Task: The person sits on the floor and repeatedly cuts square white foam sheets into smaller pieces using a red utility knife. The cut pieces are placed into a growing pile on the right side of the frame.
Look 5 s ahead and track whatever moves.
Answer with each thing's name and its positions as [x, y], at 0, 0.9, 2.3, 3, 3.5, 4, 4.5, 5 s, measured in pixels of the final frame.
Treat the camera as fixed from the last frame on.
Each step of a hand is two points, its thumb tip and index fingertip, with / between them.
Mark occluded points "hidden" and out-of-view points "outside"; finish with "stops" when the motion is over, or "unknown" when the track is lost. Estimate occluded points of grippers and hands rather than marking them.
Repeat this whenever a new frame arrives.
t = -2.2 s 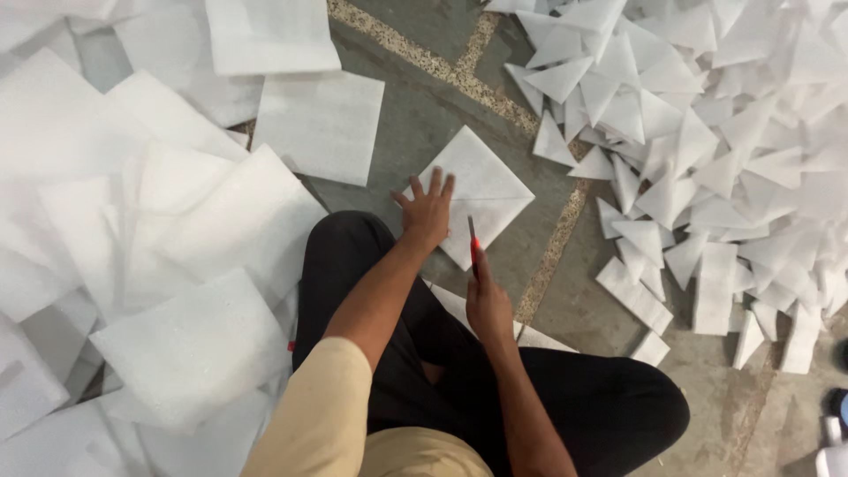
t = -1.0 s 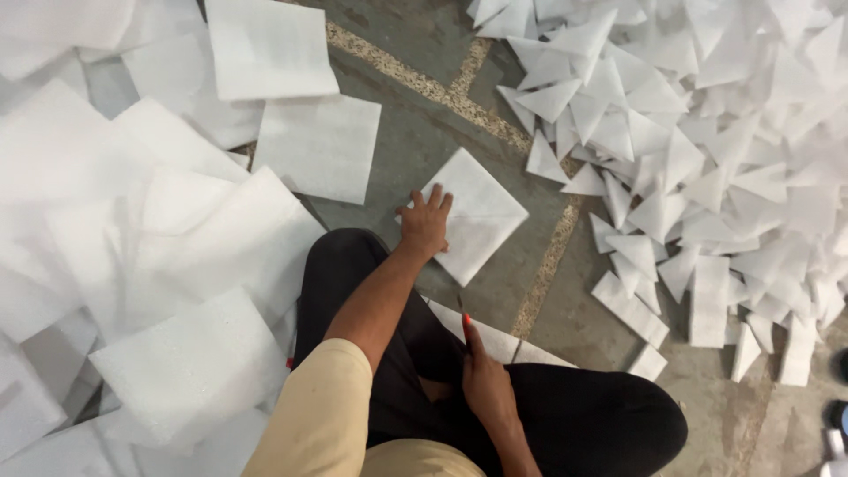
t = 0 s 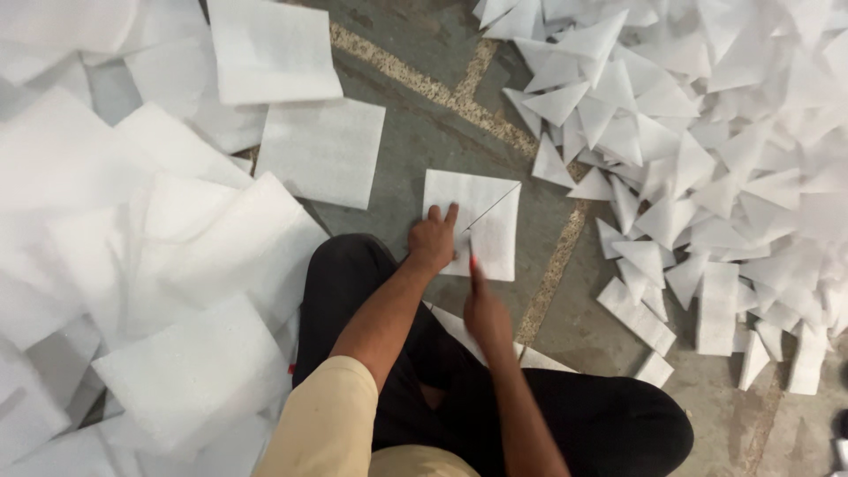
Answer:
red utility knife: [473, 264] [484, 207] [533, 270] [497, 287] [498, 315] [530, 313] [605, 322] [548, 310]
square white foam sheet: [470, 225] [475, 221] [494, 270] [459, 270] [475, 328] [483, 338] [748, 221] hidden
left hand: [455, 254]/[453, 203] [459, 249]/[463, 201] [486, 262]/[481, 234] [446, 231]/[443, 216] [464, 344]/[475, 311] [477, 347]/[476, 300] [697, 232]/[781, 188] [378, 180]/[368, 126]
right hand: [474, 296]/[478, 259] [478, 237]/[490, 209] [514, 272]/[504, 278] [471, 300]/[482, 291] [482, 345]/[493, 312] [522, 328]/[530, 308] [599, 320]/[586, 307] [530, 315]/[540, 304]

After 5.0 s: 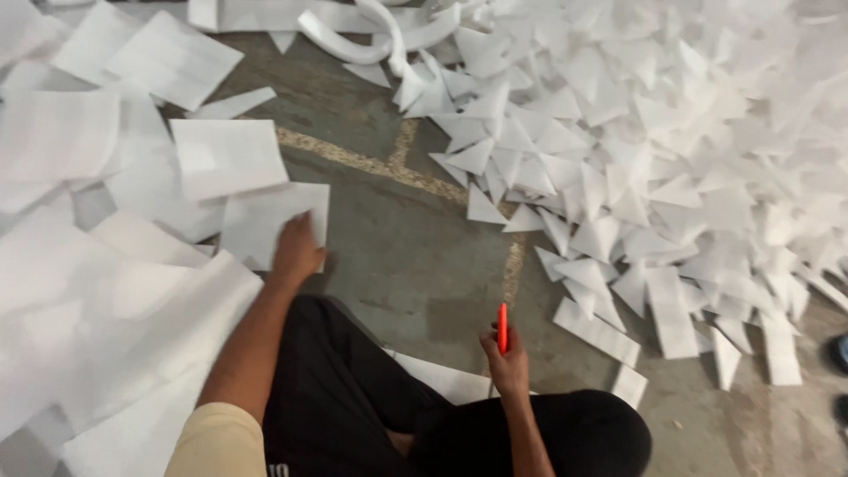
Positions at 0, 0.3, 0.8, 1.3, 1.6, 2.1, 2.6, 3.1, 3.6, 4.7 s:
red utility knife: [502, 327] [495, 315] [447, 304] [405, 226] [402, 218] [429, 347] [423, 309] [404, 224] [424, 307] [413, 242]
square white foam sheet: [274, 228] [340, 230] [395, 258] [391, 255] [391, 254] [391, 256] [396, 262] [392, 258] [393, 257] [399, 259]
left hand: [326, 248]/[308, 207] [338, 268]/[336, 252] [399, 297]/[392, 244] [401, 302]/[394, 247] [402, 301]/[394, 248] [401, 299]/[393, 244] [397, 290]/[397, 255] [398, 293]/[394, 247] [399, 291]/[393, 242] [407, 301]/[398, 252]
right hand: [485, 335]/[496, 325] [484, 336]/[492, 309] [444, 329]/[453, 292] [408, 254]/[409, 226] [406, 243]/[405, 217] [437, 378]/[434, 344] [430, 341]/[432, 310] [407, 249]/[406, 222] [432, 334]/[428, 303] [416, 268]/[417, 241]

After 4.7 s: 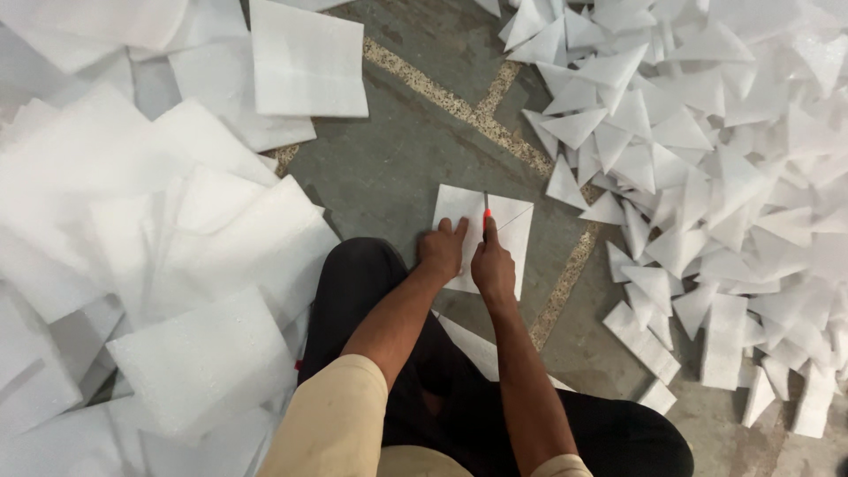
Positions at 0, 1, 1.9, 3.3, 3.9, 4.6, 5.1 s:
red utility knife: [488, 216] [485, 278] [485, 303] [523, 292] [508, 347] [567, 343] [616, 341]
square white foam sheet: [481, 240] [482, 237] [484, 235] [489, 299] [477, 348] [506, 344] hidden
left hand: [458, 272]/[462, 218] [465, 268]/[469, 222] [467, 260]/[473, 214] [485, 275]/[486, 258] [479, 342]/[486, 315] [479, 341]/[482, 296] [674, 297]/[732, 253]
right hand: [482, 244]/[491, 215] [481, 308]/[493, 279] [485, 337]/[490, 303] [496, 307]/[496, 301] [487, 352]/[505, 333] [540, 352]/[549, 344] [601, 336]/[585, 334]

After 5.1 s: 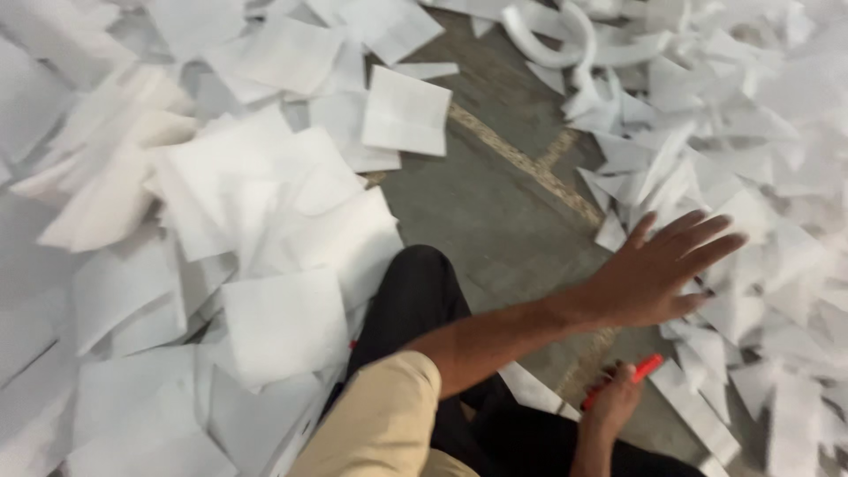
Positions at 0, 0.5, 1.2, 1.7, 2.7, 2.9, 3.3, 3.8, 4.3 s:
red utility knife: [641, 371] [582, 347] [615, 365] [588, 354] [515, 274] [518, 242] [514, 225] [501, 354] [516, 278]
square white foam sheet: [347, 245] [331, 249] [535, 336] [574, 293] [506, 268] stops
square white foam sheet: hidden hidden [399, 249] [361, 218] stops
left hand: [678, 299]/[715, 249] [354, 222]/[344, 183] [526, 268]/[514, 257] [375, 165]/[355, 131] [492, 296]/[495, 244] [489, 296]/[496, 245] [491, 297]/[494, 246] [489, 291]/[492, 256] [486, 297]/[498, 248]
right hand: [626, 364]/[611, 363] [558, 348]/[562, 347] [593, 364]/[588, 354] [577, 342]/[585, 340] [509, 302]/[522, 275] [514, 268]/[523, 241] [512, 247]/[517, 223] [500, 387]/[507, 353] [510, 305]/[522, 279]

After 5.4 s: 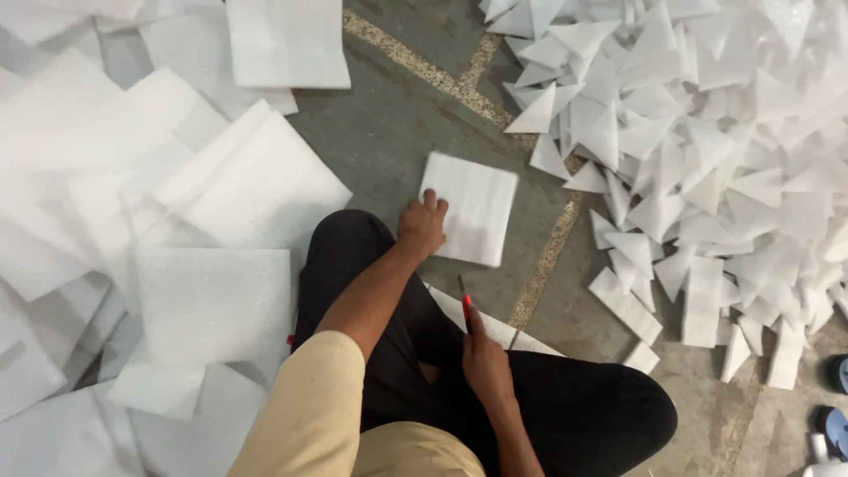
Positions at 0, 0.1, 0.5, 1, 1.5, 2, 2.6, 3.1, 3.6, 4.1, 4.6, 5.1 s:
red utility knife: [466, 303] [466, 277] [468, 196] [464, 268] [471, 277] [469, 198] [466, 315] [527, 270] [522, 263] [513, 261] [497, 288] [487, 312]
square white foam sheet: [466, 208] [462, 210] [461, 217] [462, 217] [461, 205] [463, 218] [467, 216] [483, 240] [480, 253] [465, 256] [465, 264] [468, 319]
left hand: [445, 241]/[441, 199] [446, 243]/[439, 203] [445, 250]/[442, 195] [448, 249]/[444, 194] [444, 236]/[445, 214] [444, 229]/[450, 200] [445, 234]/[453, 203] [466, 227]/[469, 194] [480, 234]/[471, 217] [468, 243]/[466, 236] [458, 236]/[453, 218] [462, 336]/[468, 302]
right hand: [470, 337]/[474, 301] [467, 310]/[475, 277] [465, 224]/[473, 195] [465, 300]/[471, 266] [471, 312]/[481, 279] [466, 227]/[474, 200] [468, 347]/[479, 315] [508, 281]/[508, 283] [506, 266]/[503, 264] [491, 268]/[494, 257] [470, 297]/[480, 290] [471, 338]/[486, 306]

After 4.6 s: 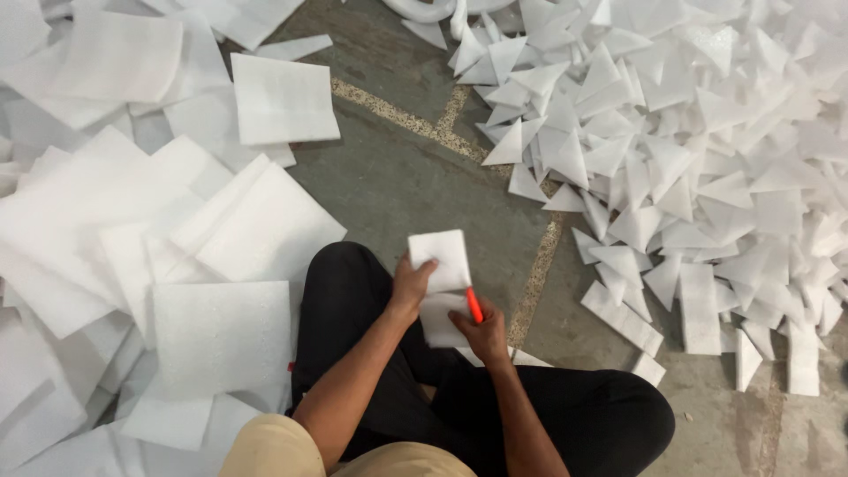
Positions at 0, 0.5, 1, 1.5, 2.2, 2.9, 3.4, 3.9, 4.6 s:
red utility knife: [474, 305] [465, 326] [503, 324] [573, 319] [509, 299] [558, 308] [478, 300] [493, 297] [434, 203]
square white foam sheet: [443, 286] [448, 334] [463, 341] [628, 214] hidden hidden hidden hidden hidden
square white foam sheet: [269, 229] [269, 229] [269, 229] [269, 229] [272, 236] [488, 287] [466, 256] [434, 237] [437, 245]
square white foam sheet: hidden hidden hidden hidden hidden [476, 282] [302, 205] [293, 203] [293, 203]
left hand: [433, 260]/[429, 247] [443, 350]/[447, 318] [457, 338]/[455, 302] [598, 246]/[612, 190] [270, 228]/[245, 205] [442, 245]/[433, 262] [338, 214]/[294, 174] [424, 275]/[422, 227] [417, 255]/[420, 230]
right hand: [451, 316]/[460, 309] [452, 352]/[465, 321] [491, 339]/[504, 321] [562, 319]/[547, 316] [488, 313]/[496, 304] [529, 309]/[530, 305] [471, 318]/[484, 298] [486, 316]/[495, 297] [436, 229]/[438, 202]

